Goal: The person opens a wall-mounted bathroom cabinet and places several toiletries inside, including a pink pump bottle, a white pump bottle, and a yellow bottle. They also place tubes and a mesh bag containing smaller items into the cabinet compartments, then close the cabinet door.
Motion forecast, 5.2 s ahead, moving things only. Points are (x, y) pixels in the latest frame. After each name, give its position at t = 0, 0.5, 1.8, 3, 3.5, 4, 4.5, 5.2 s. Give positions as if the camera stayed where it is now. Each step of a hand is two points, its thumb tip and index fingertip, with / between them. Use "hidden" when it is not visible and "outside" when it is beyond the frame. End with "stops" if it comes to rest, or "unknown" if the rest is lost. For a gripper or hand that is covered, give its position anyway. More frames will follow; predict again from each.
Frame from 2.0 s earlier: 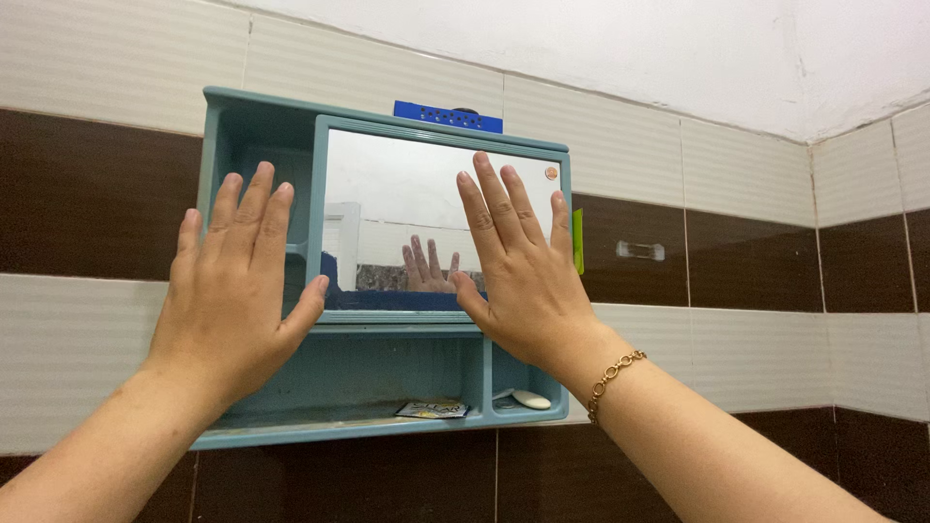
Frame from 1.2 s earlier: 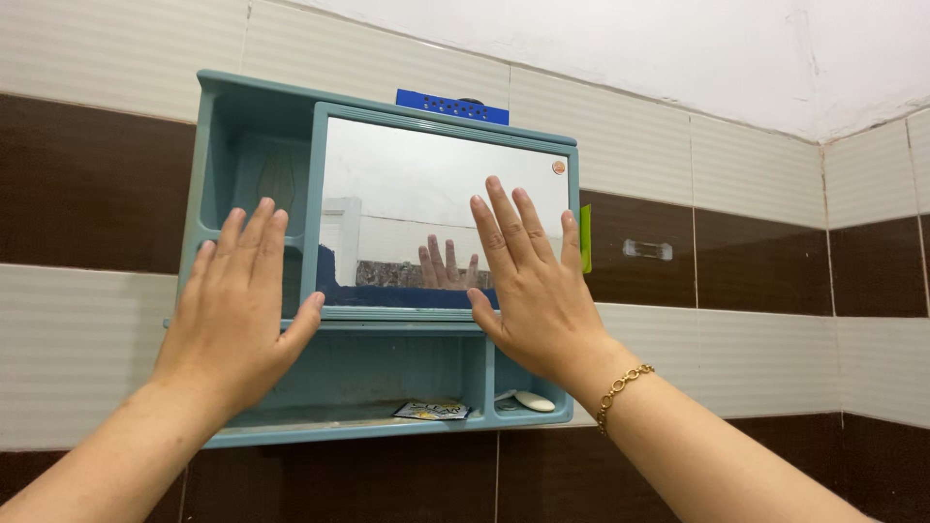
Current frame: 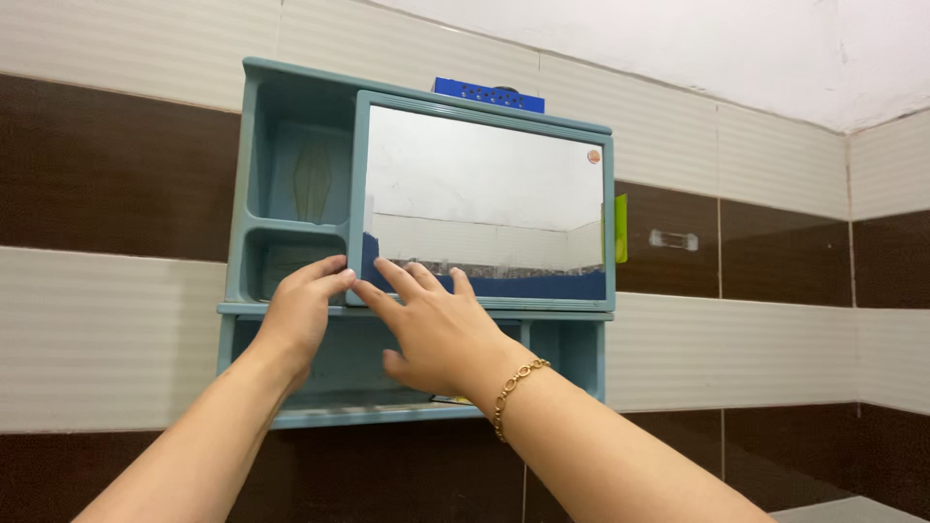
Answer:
blue mirrored cabinet door: (484, 205) (471, 206) (737, 228) (718, 233) (713, 260) stops
left hand: (346, 272)/(346, 259) (352, 271)/(349, 253) (766, 409)/(761, 321) (672, 374)/(665, 308) (744, 423)/(734, 346) outside outside outside
right hand: (391, 358)/(355, 281) (377, 350)/(349, 269) (905, 380)/outside (883, 403)/(868, 316) outside outside outside outside

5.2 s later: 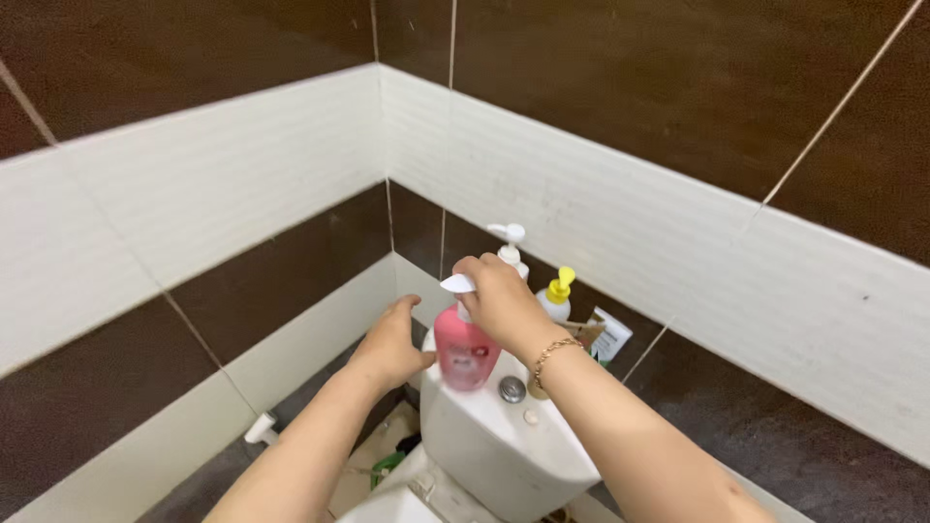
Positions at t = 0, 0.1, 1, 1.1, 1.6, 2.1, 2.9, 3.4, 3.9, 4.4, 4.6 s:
pink pump bottle: (465, 346) (450, 358) hidden hidden hidden hidden hidden hidden hidden hidden hidden

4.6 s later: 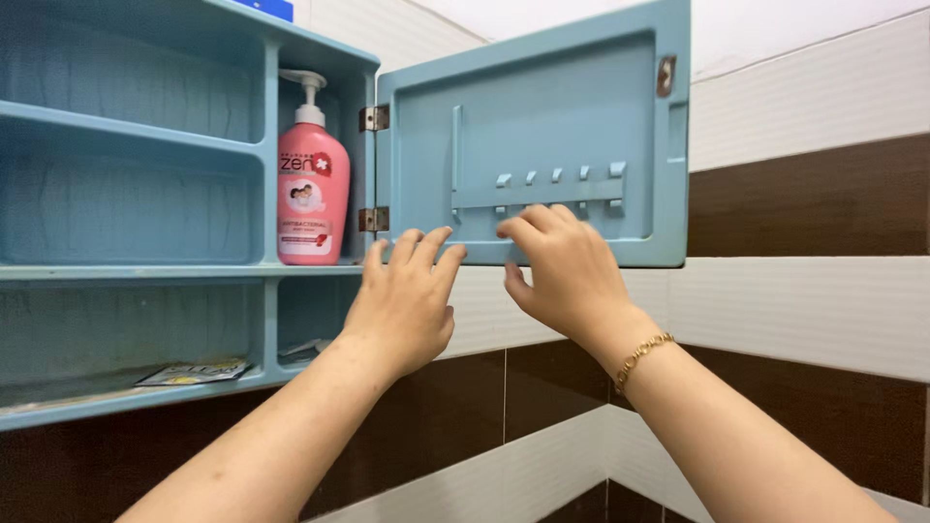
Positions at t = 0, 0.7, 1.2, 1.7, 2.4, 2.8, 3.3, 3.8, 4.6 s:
blue mirrored cabinet door: (523, 153) (523, 153) (523, 153) (523, 153) (523, 153) (523, 153) (523, 153) (414, 101) (265, 106)
white Pantene pump bottle: hidden hidden outside outside outside outside (684, 287) outside outside
left hand: (440, 309)/(456, 248) (458, 313)/(466, 256) (582, 302)/(587, 247) (702, 441)/(689, 396) outside outside (702, 315)/(642, 281) (615, 6)/outside outside
right hand: (513, 264)/(506, 237) (558, 286)/(532, 244) (640, 296)/(605, 269) (784, 450)/(762, 406) (700, 518)/(690, 497) (690, 458)/(690, 450) (699, 317)/(669, 288) (625, 52)/(567, 50) outside

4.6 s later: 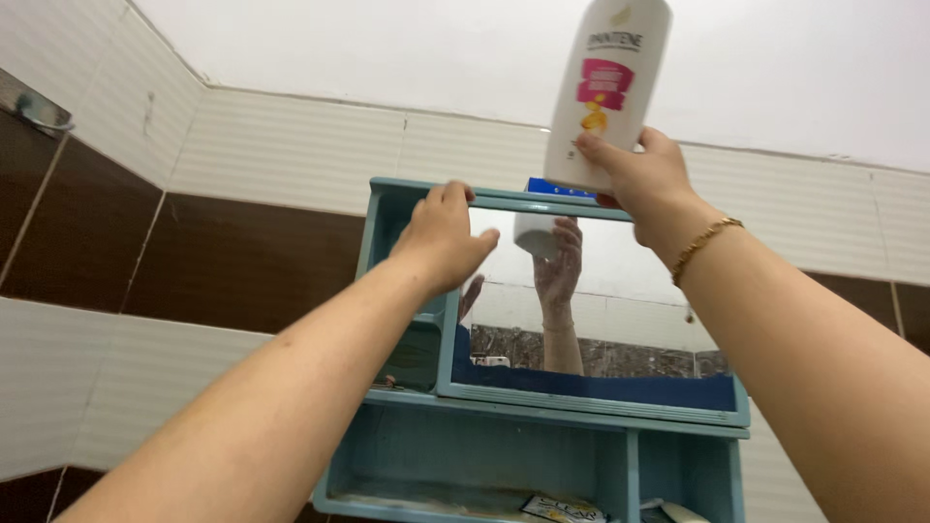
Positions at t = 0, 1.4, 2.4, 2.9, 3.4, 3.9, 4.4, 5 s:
blue mirrored cabinet door: (593, 305) (576, 313) stops
white Pantene pump bottle: (606, 87) (484, 147) hidden hidden hidden hidden (476, 133) (476, 133)
yellow baby wash pump bottle: hidden hidden hidden hidden hidden outside (555, 252) (436, 101)
left hand: (495, 238)/(465, 197) (473, 187)/(450, 190) outside unknown
right hand: (583, 141)/(597, 144) (491, 191)/(501, 186) outside unknown

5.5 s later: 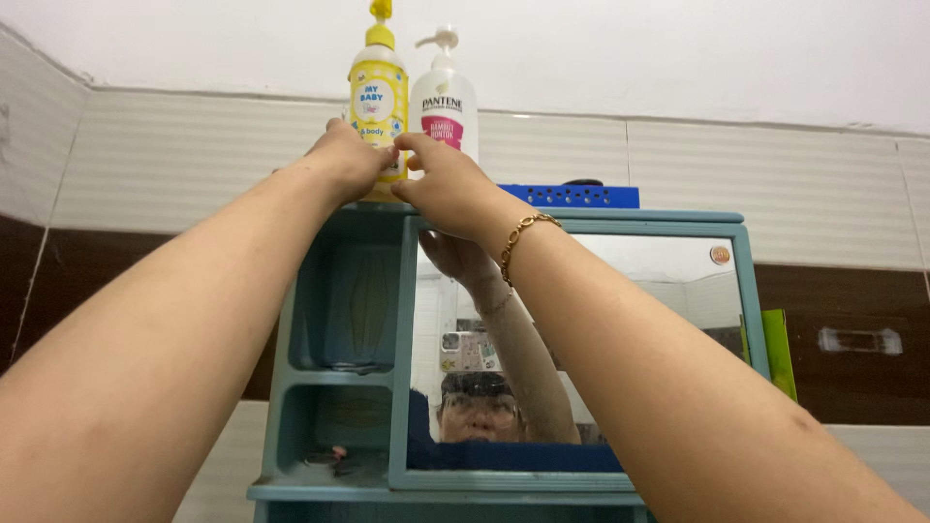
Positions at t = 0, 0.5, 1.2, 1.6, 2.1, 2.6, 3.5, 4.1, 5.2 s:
yellow baby wash pump bottle: (378, 119) (375, 127) (384, 138) (387, 141) (380, 135) (377, 135) hidden hidden hidden
left hand: (395, 155)/(344, 136) (379, 169)/(348, 125) (393, 187)/(364, 144) (405, 194)/(343, 129) (406, 185)/(343, 131) (411, 189)/(339, 143) outside unknown
right hand: (395, 186)/(396, 139) (386, 238)/(381, 166) (381, 231)/(390, 199) (386, 226)/(395, 188) (397, 229)/(409, 173) (405, 239)/(413, 187) outside unknown

